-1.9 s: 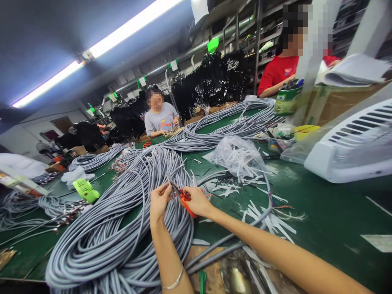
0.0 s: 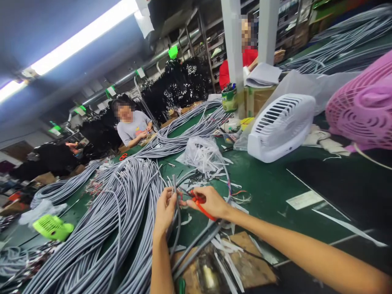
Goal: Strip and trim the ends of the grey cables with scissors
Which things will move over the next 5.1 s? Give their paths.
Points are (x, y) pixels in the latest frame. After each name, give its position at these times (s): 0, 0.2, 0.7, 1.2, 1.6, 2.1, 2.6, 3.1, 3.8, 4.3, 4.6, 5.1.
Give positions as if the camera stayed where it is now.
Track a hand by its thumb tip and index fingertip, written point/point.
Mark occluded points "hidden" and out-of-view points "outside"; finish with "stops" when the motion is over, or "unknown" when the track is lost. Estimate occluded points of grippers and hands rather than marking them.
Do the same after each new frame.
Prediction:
orange-handled scissors: (197, 200) (201, 194) (198, 201) (198, 201) (198, 201) (200, 200) (202, 200) (203, 201) (202, 202) (202, 201) (201, 200) (210, 186)
grey cable: (176, 192) (177, 190) (179, 194) (178, 192) (178, 192) (179, 192) (181, 196) (182, 194) (178, 195) (177, 191) (175, 190) (197, 197)
left hand: (180, 193)/(179, 191) (180, 191)/(179, 191) (181, 193)/(174, 189) (178, 191)/(173, 193) (177, 192)/(177, 191) (183, 195)/(184, 198) (182, 194)/(185, 196) (181, 194)/(183, 208) (177, 196)/(175, 212) (176, 191)/(180, 202) (175, 191)/(179, 202) (198, 201)/(202, 204)
right hand: (187, 202)/(198, 203) (188, 195)/(199, 195) (187, 205)/(201, 205) (190, 202)/(204, 206) (190, 202)/(203, 206) (191, 202)/(205, 204) (191, 202)/(204, 204) (201, 204)/(205, 206) (202, 204)/(209, 206) (200, 201)/(207, 206) (194, 199)/(209, 203) (192, 182)/(205, 194)

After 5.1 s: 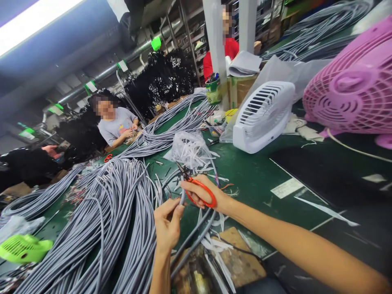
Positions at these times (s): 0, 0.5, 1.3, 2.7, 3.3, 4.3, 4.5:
orange-handled scissors: (195, 186) (191, 188) (189, 190) (187, 208) (186, 208) (194, 199) (198, 181)
grey cable: (182, 200) (185, 200) (165, 203) (160, 199) (154, 198) (191, 207) (190, 198)
left hand: (183, 204)/(188, 206) (189, 203)/(193, 208) (167, 199)/(168, 205) (159, 198)/(164, 209) (151, 201)/(154, 213) (195, 211)/(196, 225) (191, 204)/(194, 208)
right hand: (175, 184)/(191, 195) (186, 189)/(195, 192) (173, 189)/(187, 196) (178, 208)/(195, 214) (177, 208)/(196, 210) (174, 196)/(188, 207) (181, 182)/(192, 190)

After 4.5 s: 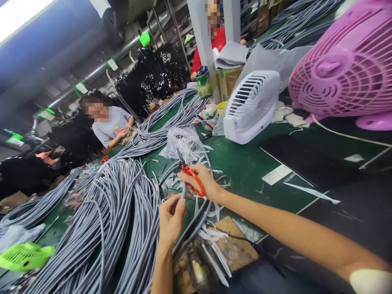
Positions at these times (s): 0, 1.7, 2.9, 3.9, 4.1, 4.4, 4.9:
orange-handled scissors: (190, 176) (180, 200) (181, 200) (186, 185) (185, 184) (186, 185) (179, 202)
grey cable: (183, 193) (156, 191) (153, 192) (182, 197) (179, 194) (159, 196) (153, 195)
left hand: (184, 198)/(188, 202) (156, 197)/(161, 205) (150, 196)/(158, 207) (183, 200)/(188, 215) (181, 196)/(186, 203) (162, 197)/(164, 193) (154, 200)/(155, 196)
right hand: (173, 178)/(185, 185) (167, 207)/(185, 206) (168, 205)/(189, 201) (169, 185)/(180, 195) (171, 184)/(184, 187) (169, 185)/(184, 191) (169, 208)/(182, 207)

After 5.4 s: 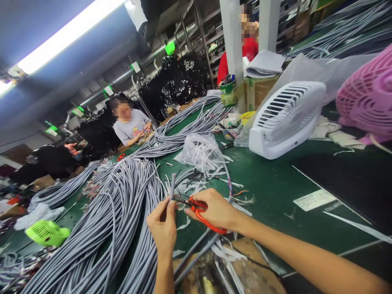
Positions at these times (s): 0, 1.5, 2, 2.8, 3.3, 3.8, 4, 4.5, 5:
orange-handled scissors: (196, 207) (196, 212) (196, 213) (202, 199) (205, 196) (211, 196) (205, 198) (195, 208) (197, 208)
grey cable: (171, 194) (171, 197) (170, 197) (171, 193) (199, 208) (186, 198) (173, 199) stops
left hand: (173, 202)/(173, 197) (172, 202)/(173, 201) (168, 201)/(170, 217) (174, 198)/(179, 202) (197, 214)/(203, 231) (185, 201)/(187, 199) (174, 201)/(174, 197) stops
right hand: (187, 210)/(200, 214) (193, 213)/(204, 221) (196, 213)/(203, 221) (186, 198)/(205, 206) (187, 192)/(200, 210) (196, 191)/(197, 199) (187, 193)/(197, 201) (184, 211)/(199, 217) (189, 209)/(202, 215)

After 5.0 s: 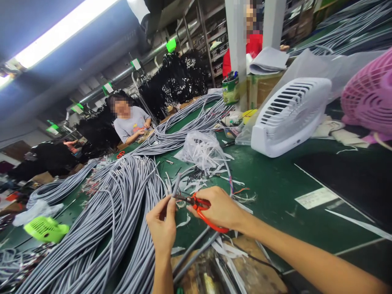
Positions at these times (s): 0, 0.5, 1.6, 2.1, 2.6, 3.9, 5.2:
grey cable: (174, 194) (174, 196) (175, 200) (178, 198) (181, 198) (180, 203) (179, 199)
left hand: (174, 199)/(175, 196) (174, 201)/(176, 197) (172, 203)/(175, 198) (174, 202)/(178, 200) (176, 205)/(179, 206) (178, 206)/(182, 206) (176, 201)/(180, 203)
right hand: (190, 206)/(204, 212) (188, 207)/(203, 213) (192, 207)/(201, 214) (192, 205)/(198, 206) (188, 212)/(196, 213) (195, 210)/(193, 209) (197, 213)/(202, 220)

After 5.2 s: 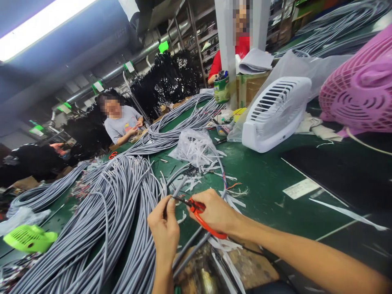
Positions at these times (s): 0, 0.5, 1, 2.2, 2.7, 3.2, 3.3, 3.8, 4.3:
orange-handled scissors: (195, 208) (199, 195) (204, 189) (197, 196) (194, 205) (193, 203) (193, 202) (194, 202) (197, 202)
grey cable: (174, 197) (165, 191) (191, 199) (166, 192) (179, 194) (181, 194) (181, 194) (181, 193) (178, 193)
left hand: (172, 199)/(176, 201) (166, 193)/(174, 199) (187, 205)/(197, 209) (165, 197)/(172, 202) (176, 197)/(182, 210) (179, 197)/(182, 212) (178, 197)/(181, 212) (179, 198)/(183, 212) (177, 199)/(177, 195)
right hand: (192, 210)/(197, 217) (186, 193)/(204, 201) (186, 183)/(197, 202) (180, 199)/(197, 201) (184, 208)/(191, 204) (191, 204)/(189, 202) (191, 205)/(189, 202) (192, 205)/(195, 206) (198, 203)/(203, 206)

